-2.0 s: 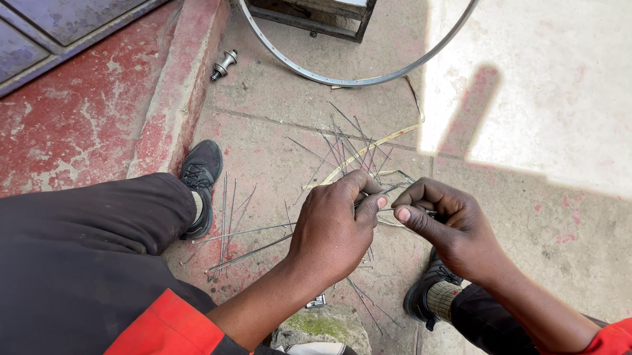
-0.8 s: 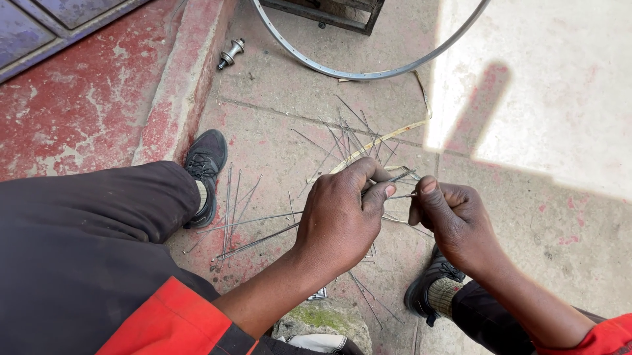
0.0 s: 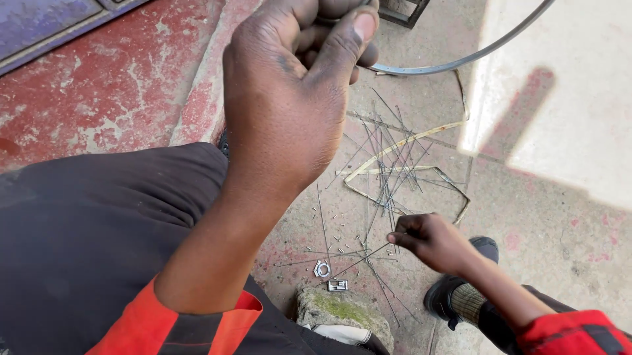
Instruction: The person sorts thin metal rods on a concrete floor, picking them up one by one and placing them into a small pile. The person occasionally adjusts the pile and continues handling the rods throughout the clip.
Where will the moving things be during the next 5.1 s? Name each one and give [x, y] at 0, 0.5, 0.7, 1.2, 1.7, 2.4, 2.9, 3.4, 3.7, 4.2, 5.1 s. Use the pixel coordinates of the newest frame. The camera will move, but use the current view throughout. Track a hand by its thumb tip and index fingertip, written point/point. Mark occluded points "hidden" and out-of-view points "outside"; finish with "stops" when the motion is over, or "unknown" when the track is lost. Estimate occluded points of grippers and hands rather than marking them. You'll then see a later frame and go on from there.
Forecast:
bunch of thin metal spokes: [346, 147] [315, 73] [336, 132] [371, 226] [379, 228] [366, 215] stops
left hand: [367, 22]/[368, 16] [347, 47]/[350, 34] [388, 84]/[395, 84] [439, 192]/[443, 190] [456, 210]/[458, 210] [447, 196]/[448, 194] [450, 199]/[446, 199] [449, 201]/[443, 201] [453, 200]/[453, 199] stops
right hand: [389, 240]/[404, 251] [315, 186]/[320, 194] [389, 190]/[381, 194] [473, 204]/[456, 190] [493, 195]/[476, 203] [494, 199]/[480, 190] [492, 201]/[485, 197] [488, 197]/[483, 203] [496, 185]/[482, 210] [498, 196]/[485, 206] [493, 185]/[485, 228]

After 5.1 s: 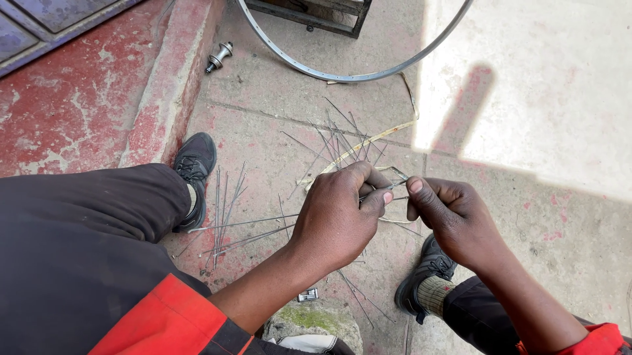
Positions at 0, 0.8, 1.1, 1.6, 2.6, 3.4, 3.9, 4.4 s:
bunch of thin metal spokes: [303, 222] [304, 221] [305, 221] [304, 221] [305, 221] [306, 222] [284, 142] hidden
thin metal spoke: [299, 214] [299, 213] [300, 214] [299, 214] [300, 213] [302, 214] [359, 171] [319, 214]
left hand: [378, 195]/[382, 194] [381, 196]/[383, 194] [380, 196]/[381, 194] [379, 195]/[382, 195] [382, 195]/[384, 193] [382, 194]/[384, 192] [316, 97]/[319, 94] [251, 96]/[252, 85]
right hand: [416, 181]/[415, 221] [414, 191]/[410, 203] [414, 189]/[409, 205] [416, 185]/[412, 220] [407, 193]/[407, 208] [413, 186]/[408, 206] [423, 166]/[420, 181] [355, 215]/[375, 225]

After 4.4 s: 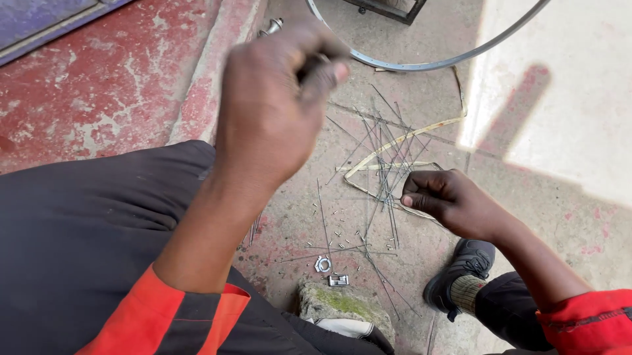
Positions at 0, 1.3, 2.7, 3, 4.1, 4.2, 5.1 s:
bunch of thin metal spokes: hidden [318, 141] [378, 210] [371, 206] [363, 202] [364, 202] [357, 202]
left hand: [339, 68]/[346, 57] [364, 86]/[369, 86] [446, 191]/[445, 198] [441, 185]/[444, 189] [440, 194]/[437, 198] stops
right hand: [402, 203]/[421, 215] [396, 174]/[396, 182] [478, 203]/[473, 203] [476, 206]/[471, 202] [495, 197]/[478, 195] [495, 201]/[479, 190] [478, 208]/[464, 197]

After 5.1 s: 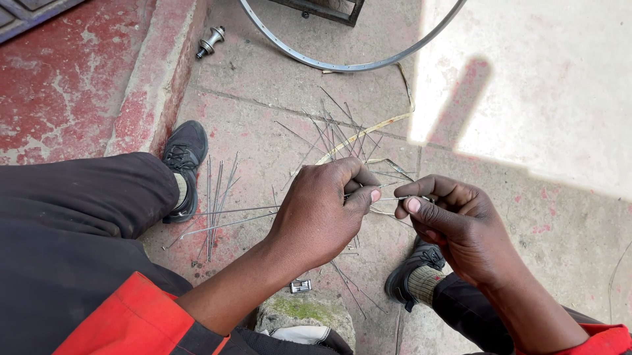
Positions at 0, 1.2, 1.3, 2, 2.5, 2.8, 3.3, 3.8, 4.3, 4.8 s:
left hand: [370, 196]/[370, 196] [372, 194]/[372, 193] [372, 195]/[371, 196] [373, 206]/[370, 213] [368, 206]/[365, 213] [370, 206]/[366, 212] [369, 206]/[363, 213] [370, 206]/[363, 215] [371, 204]/[366, 213] [375, 206]/[372, 216]
right hand: [413, 205]/[401, 195] [416, 188]/[401, 207] [408, 195]/[404, 208] [426, 194]/[401, 181] [419, 183]/[422, 191] [423, 190]/[402, 184] [417, 201]/[407, 191] [414, 198]/[402, 193] [409, 188]/[406, 215] [407, 191]/[418, 216]

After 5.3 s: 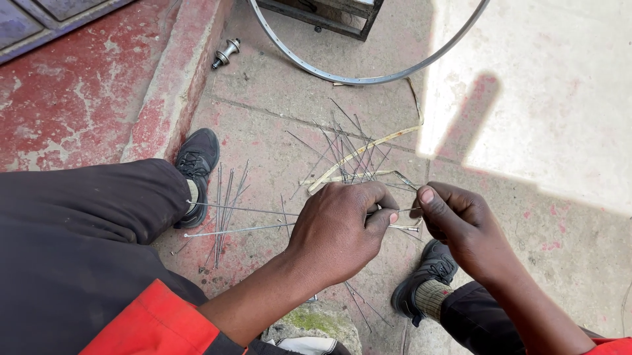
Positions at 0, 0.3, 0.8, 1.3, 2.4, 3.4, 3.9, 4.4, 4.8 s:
bunch of thin metal spokes: [300, 219] [302, 220] [303, 217] [308, 206] [315, 206] [227, 215] [256, 212] stops
left hand: [387, 216]/[384, 224] [388, 215]/[384, 224] [389, 211]/[389, 217] [394, 203]/[391, 210] [391, 209]/[389, 211] [261, 168]/[262, 175] [331, 224]/[349, 228] [318, 200]/[327, 205] [280, 212]/[291, 209]
right hand: [426, 192]/[416, 222] [426, 196]/[417, 223] [428, 197]/[426, 229] [432, 198]/[425, 213] [424, 190]/[424, 222] [391, 188]/[389, 199] [338, 227]/[338, 235] [304, 184]/[305, 184] [326, 205]/[325, 204]

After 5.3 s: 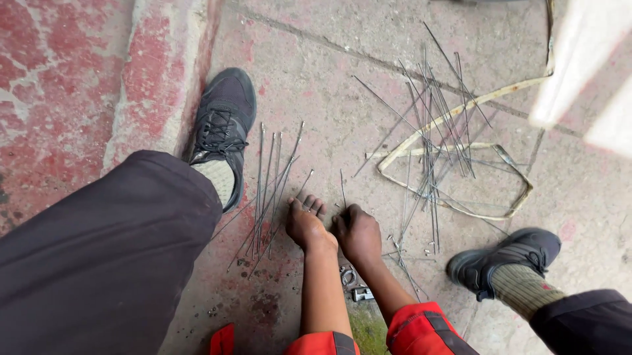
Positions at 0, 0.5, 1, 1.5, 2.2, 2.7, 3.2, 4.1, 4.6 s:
handful of small spoke nipples: [310, 212] [312, 220] [312, 219] [322, 211] [319, 198] [332, 208] [338, 215] [340, 215] [352, 219]
left hand: [291, 199]/[302, 191] [293, 208]/[305, 202] [295, 204]/[309, 200] [307, 197]/[325, 195] [308, 186]/[321, 186] [319, 197]/[334, 195] [328, 204]/[343, 206] [330, 204]/[344, 203] [344, 209]/[357, 209]
right hand: [338, 220]/[346, 222] [343, 217]/[348, 218] [342, 221]/[349, 215] [338, 232]/[335, 222] [340, 269]/[344, 254] [354, 258]/[354, 257] [384, 234]/[385, 215] [372, 239]/[372, 234] [414, 218]/[415, 212]

